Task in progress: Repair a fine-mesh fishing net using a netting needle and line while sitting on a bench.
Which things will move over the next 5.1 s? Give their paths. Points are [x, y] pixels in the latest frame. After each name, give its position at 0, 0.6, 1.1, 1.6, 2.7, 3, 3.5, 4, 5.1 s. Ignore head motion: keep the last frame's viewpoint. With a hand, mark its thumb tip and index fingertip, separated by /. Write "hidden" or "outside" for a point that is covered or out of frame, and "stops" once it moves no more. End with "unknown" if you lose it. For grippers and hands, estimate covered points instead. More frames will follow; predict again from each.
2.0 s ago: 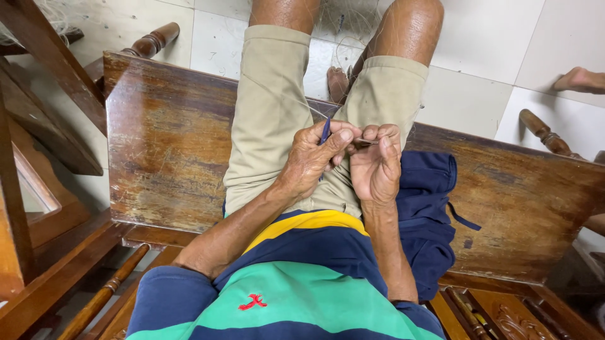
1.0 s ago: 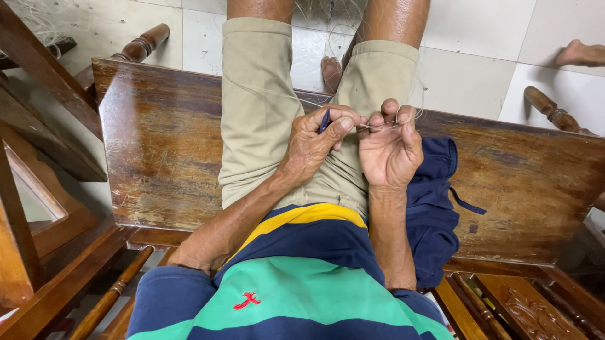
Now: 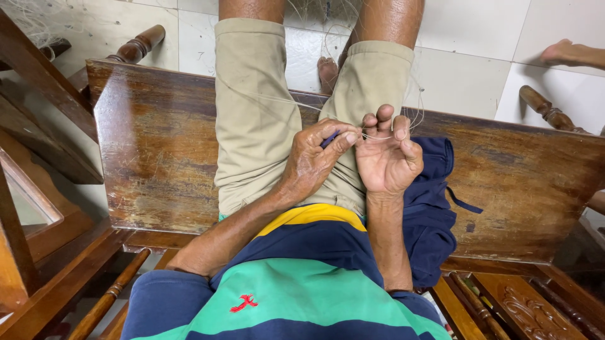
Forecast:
blue netting needle: [327, 142] [332, 152] [338, 159] [342, 162] [346, 154] [345, 154] [346, 157] [348, 158] [300, 148]
fine-mesh fishing net with pale line: [372, 137] [374, 137] [374, 141] [371, 138] [374, 138] [372, 137] [370, 142] [369, 145] [364, 147]
left hand: [357, 133]/[361, 129] [361, 146]/[366, 140] [365, 154]/[371, 147] [367, 158]/[372, 151] [366, 153]/[370, 150] [366, 154]/[369, 150] [367, 155]/[372, 150] [368, 156]/[372, 150] [313, 149]/[318, 144]
right hand: [404, 142]/[401, 141] [405, 145]/[402, 142] [405, 143]/[402, 139] [404, 136]/[402, 135] [398, 136]/[395, 131] [398, 134]/[396, 124] [388, 140]/[397, 118] [371, 143]/[392, 115] [378, 140]/[392, 119]

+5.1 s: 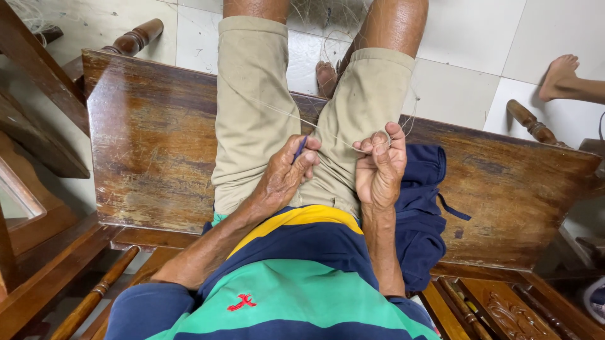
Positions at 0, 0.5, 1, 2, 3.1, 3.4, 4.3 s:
blue netting needle: [300, 149] [343, 147] [355, 151] [351, 164] [344, 171] [342, 172] [337, 149]
fine-mesh fishing net with pale line: [363, 151] [364, 155] [360, 167] [358, 178] [350, 177] [350, 178] [350, 168]
left hand: [312, 151]/[318, 146] [334, 149]/[338, 146] [342, 140]/[341, 147] [342, 159]/[334, 155] [339, 168]/[325, 160] [343, 164]/[325, 162] [329, 145]/[327, 145]
right hand: [377, 144]/[391, 125] [377, 149]/[393, 129] [370, 158]/[387, 138] [362, 172]/[375, 145] [353, 170]/[365, 145] [357, 172]/[366, 145] [359, 164]/[370, 143]

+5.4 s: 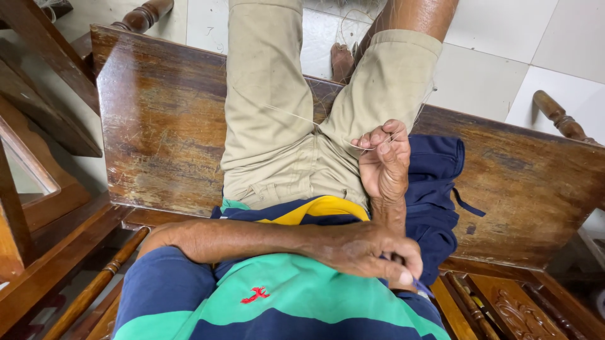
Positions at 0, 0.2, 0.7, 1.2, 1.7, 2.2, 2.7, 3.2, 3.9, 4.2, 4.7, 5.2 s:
blue netting needle: [416, 283] [409, 283] [407, 301] [344, 277] [272, 161] [290, 146] [349, 100] [338, 25] [293, 14] [312, 69] [343, 113] [352, 125]
fine-mesh fishing net with pale line: [367, 148] [367, 148] [371, 145] [370, 143] [370, 144] [375, 145] [391, 144] [386, 137] [371, 120] [365, 119] [364, 124] [365, 126]
left hand: [411, 281]/[415, 277] [420, 311]/[427, 309] [416, 330]/[427, 329] [345, 287]/[355, 280] [274, 169]/[273, 160] [291, 141]/[291, 145] [350, 99]/[348, 101] [333, 31]/[330, 37] [287, 22]/[289, 26] [314, 69]/[309, 68] [331, 107]/[332, 104] [347, 120]/[338, 119]
right hand: [382, 145]/[388, 128] [382, 146]/[387, 129] [388, 141]/[394, 129] [388, 139]/[395, 128] [385, 140]/[394, 129] [394, 140]/[401, 127] [409, 141]/[419, 130] [404, 131]/[415, 122] [391, 113]/[404, 99] [386, 112]/[397, 99] [382, 115]/[391, 102] [378, 116]/[389, 103]

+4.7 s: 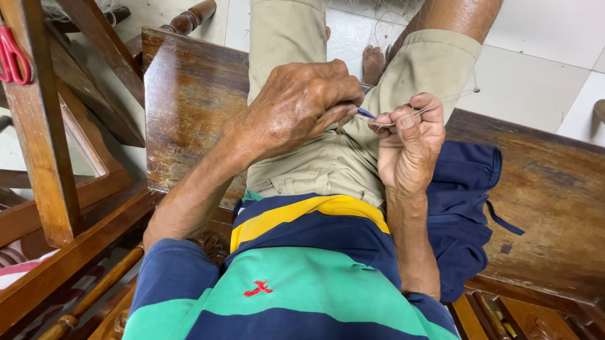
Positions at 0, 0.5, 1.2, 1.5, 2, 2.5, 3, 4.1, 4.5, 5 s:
blue netting needle: [362, 112] [372, 125] [368, 121] [370, 119] [374, 126] [368, 139] [381, 143] [402, 260] [431, 300] [441, 327]
fine-mesh fishing net with pale line: [386, 125] [388, 128] [385, 133] [386, 132] [388, 136] [387, 139] [390, 135] [389, 131] [397, 131] [399, 134]
left hand: [350, 105]/[352, 103] [367, 119]/[357, 118] [363, 116]/[362, 117] [362, 110]/[357, 109] [367, 120]/[365, 118] [369, 134]/[360, 135] [378, 142]/[389, 131] [392, 254]/[410, 255] [419, 302]/[443, 295] [424, 330]/[453, 324]
right hand: [404, 117]/[416, 103] [401, 118]/[415, 105] [403, 122]/[415, 108] [404, 126]/[416, 110] [402, 132]/[414, 113] [403, 127]/[417, 111] [406, 125]/[415, 115] [407, 125]/[416, 117] [423, 126]/[425, 121] [426, 128]/[428, 124]

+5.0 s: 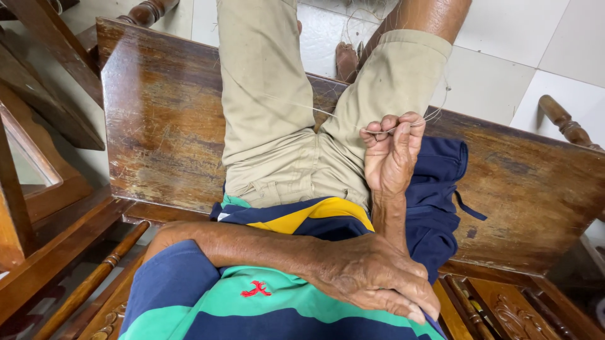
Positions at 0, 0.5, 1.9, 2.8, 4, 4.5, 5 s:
blue netting needle: [427, 318] [439, 323] [458, 315] hidden [415, 74] [367, 140] [372, 138]
fine-mesh fishing net with pale line: [377, 132] [379, 130] [371, 141] [372, 143] [373, 150] stops
left hand: [412, 323]/[438, 314] [423, 323]/[447, 319] [456, 332]/[484, 333] [477, 328]/[511, 325] [412, 83]/[424, 70] [365, 128]/[360, 126] [366, 127]/[365, 129]
right hand: [403, 126]/[404, 122] [406, 126]/[403, 126] [397, 130]/[388, 128] [366, 147]/[388, 127] [382, 144]/[390, 132] [388, 142]/[392, 128] [387, 144]/[391, 129]

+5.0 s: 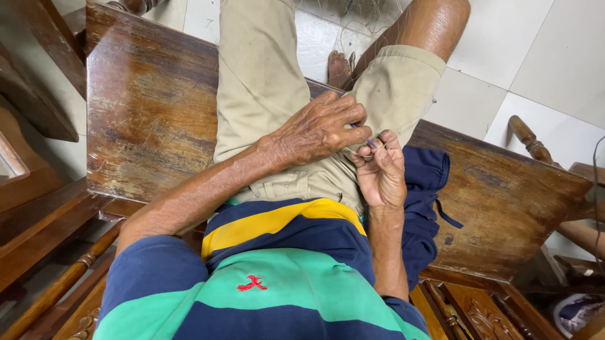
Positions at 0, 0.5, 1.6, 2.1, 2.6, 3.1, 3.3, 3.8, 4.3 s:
blue netting needle: [371, 144] [371, 143] [394, 242] [403, 241] [343, 158] [363, 180] [363, 177] [359, 189] [357, 193]
left hand: [366, 132]/[364, 134] [369, 135]/[364, 135] [388, 231]/[398, 229] [395, 241]/[406, 240] [365, 177]/[362, 156] [364, 183]/[367, 179] [354, 173]/[358, 169] [356, 180]/[358, 178] [353, 186]/[356, 184]

